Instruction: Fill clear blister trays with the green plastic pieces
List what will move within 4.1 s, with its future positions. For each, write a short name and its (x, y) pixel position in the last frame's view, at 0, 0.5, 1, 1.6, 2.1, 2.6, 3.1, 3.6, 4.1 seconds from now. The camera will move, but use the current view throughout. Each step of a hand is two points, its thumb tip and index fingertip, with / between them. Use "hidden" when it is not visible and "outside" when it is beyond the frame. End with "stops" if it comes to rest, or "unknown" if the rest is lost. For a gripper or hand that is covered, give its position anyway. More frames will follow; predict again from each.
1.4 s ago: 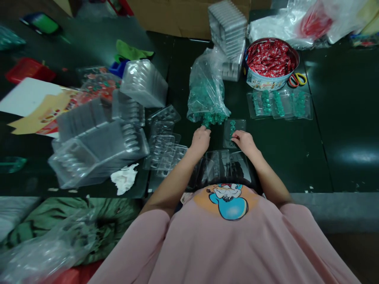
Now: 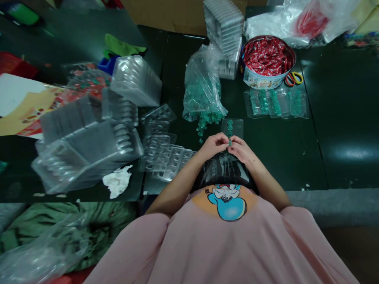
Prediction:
left hand: (229, 145)/(228, 145) (227, 146)/(226, 146) (227, 139)/(221, 139) (228, 143)/(223, 136) (229, 135)/(226, 131) (225, 143)/(229, 142) (225, 143)/(230, 143) (228, 148)/(230, 145) (227, 148)/(229, 146)
right hand: (228, 144)/(231, 143) (229, 145)/(231, 144) (230, 139)/(233, 136) (232, 139)/(238, 138) (232, 134)/(237, 133) (235, 143)/(231, 143) (235, 143)/(231, 142) (236, 145)/(231, 144) (234, 148)/(232, 146)

